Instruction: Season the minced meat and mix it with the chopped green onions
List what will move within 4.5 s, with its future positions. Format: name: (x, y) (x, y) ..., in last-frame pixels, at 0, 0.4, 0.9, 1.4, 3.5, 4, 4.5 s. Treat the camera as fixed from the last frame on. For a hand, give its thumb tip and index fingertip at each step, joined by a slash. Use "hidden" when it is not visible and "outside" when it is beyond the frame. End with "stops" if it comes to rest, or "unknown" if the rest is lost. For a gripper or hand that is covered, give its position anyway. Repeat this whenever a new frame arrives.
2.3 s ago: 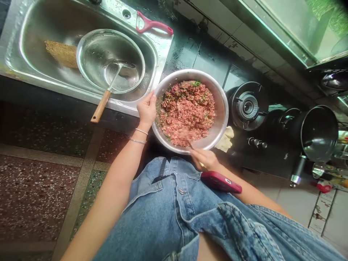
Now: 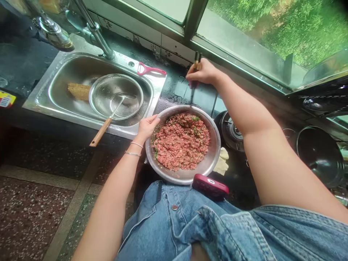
dark chopsticks with gold ends: (194, 78) (206, 102) (168, 95) (225, 139) (195, 169) (194, 164) (187, 151)
steel bowl of minced meat: (183, 144) (183, 144) (182, 145) (181, 126) (185, 137) stops
left hand: (161, 119)/(159, 116) (160, 118)/(157, 115) (159, 118)/(157, 116) (147, 120)/(146, 117) (150, 132)/(153, 138) (150, 129)/(151, 138) (151, 128)/(151, 137)
right hand: (185, 79)/(188, 83) (194, 94)/(198, 97) (165, 63)/(170, 84) (199, 142)/(202, 149) (186, 162)/(190, 167) (187, 152)/(187, 159) (186, 148)/(184, 156)

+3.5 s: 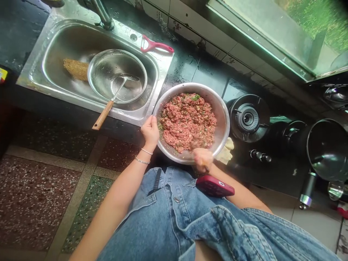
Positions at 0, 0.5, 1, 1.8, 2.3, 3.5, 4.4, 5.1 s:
dark chopsticks with gold ends: (201, 156) (200, 151) (194, 138) (170, 119) (147, 87) (198, 127) (205, 128) (195, 161)
left hand: (154, 117)/(157, 124) (155, 114)/(155, 123) (156, 112)/(155, 123) (140, 94)/(153, 100) (153, 132)/(153, 126) (149, 112)/(151, 121) stops
right hand: (192, 149)/(194, 154) (194, 138)/(192, 146) (193, 134)/(189, 143) (159, 113)/(166, 115) (143, 95)/(141, 92) (196, 123)/(190, 123) (202, 128)/(197, 127) (189, 159)/(183, 158)

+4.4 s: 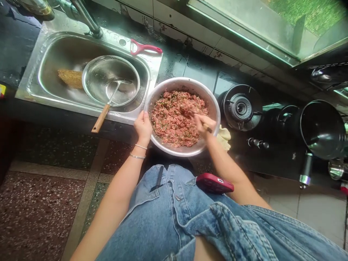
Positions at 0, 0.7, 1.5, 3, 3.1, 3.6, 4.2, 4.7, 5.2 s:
dark chopsticks with gold ends: (200, 121) (193, 152) (186, 118) (196, 96) (181, 92) (224, 85) (225, 101) (216, 100) (216, 99)
right hand: (197, 121)/(192, 121) (187, 152)/(182, 151) (181, 119)/(178, 120) (187, 101)/(185, 101) (176, 101)/(173, 100) (218, 84)/(221, 85) (219, 95)/(214, 96) (212, 94)/(210, 96) (212, 92)/(209, 96)

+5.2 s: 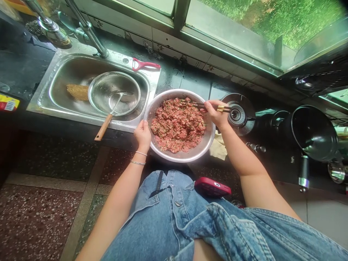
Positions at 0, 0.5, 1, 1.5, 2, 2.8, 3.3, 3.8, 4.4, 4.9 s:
dark chopsticks with gold ends: (209, 107) (201, 85) (193, 86) (148, 95) (212, 84) (186, 122) (184, 153) (209, 160) (216, 144) (216, 170)
steel bowl of minced meat: (180, 126) (179, 126) (178, 128) (181, 130) (181, 129) (183, 129) (182, 129) (184, 130) (186, 132) (178, 141)
left hand: (146, 120)/(148, 129) (147, 118)/(148, 126) (148, 116)/(148, 125) (148, 116)/(146, 126) (148, 116)/(147, 127) (148, 121)/(148, 131) (148, 121)/(149, 130) (148, 121)/(150, 130) (146, 123)/(145, 123) (101, 188)/(104, 185)
right hand: (205, 101)/(203, 104) (188, 86)/(192, 88) (188, 84)/(192, 86) (145, 99)/(148, 98) (205, 83)/(206, 83) (183, 124)/(180, 124) (180, 152)/(176, 152) (202, 156)/(199, 156) (214, 140)/(213, 137) (194, 146)/(198, 142)

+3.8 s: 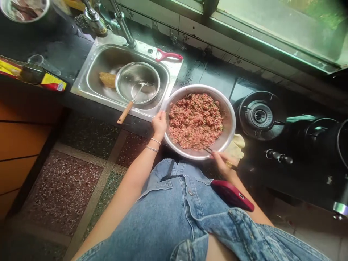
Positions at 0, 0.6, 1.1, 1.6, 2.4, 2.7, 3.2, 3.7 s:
dark chopsticks with gold ends: (220, 158) (231, 143) (227, 168) hidden hidden hidden hidden hidden
steel bowl of minced meat: (198, 122) (200, 125) (191, 133) hidden hidden hidden hidden hidden
orange cabinet door: hidden hidden (7, 106) (7, 106) (3, 109) (7, 107) (12, 105) (44, 96)
left hand: (164, 111)/(165, 120) (162, 113)/(161, 113) (118, 165)/(120, 163) (43, 210)/(56, 204) outside outside outside outside
right hand: (213, 153)/(210, 152) (229, 139)/(228, 136) (207, 139)/(212, 136) (7, 185)/(20, 180) outside unknown

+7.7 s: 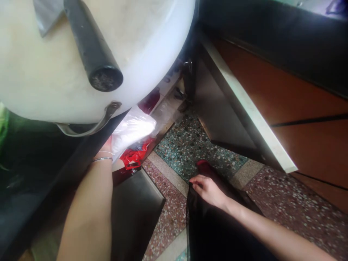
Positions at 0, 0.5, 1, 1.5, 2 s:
translucent white plastic bag: hidden (146, 146) outside hidden hidden
right hand: (195, 185)/(189, 184) (201, 174)/(198, 163) outside unknown

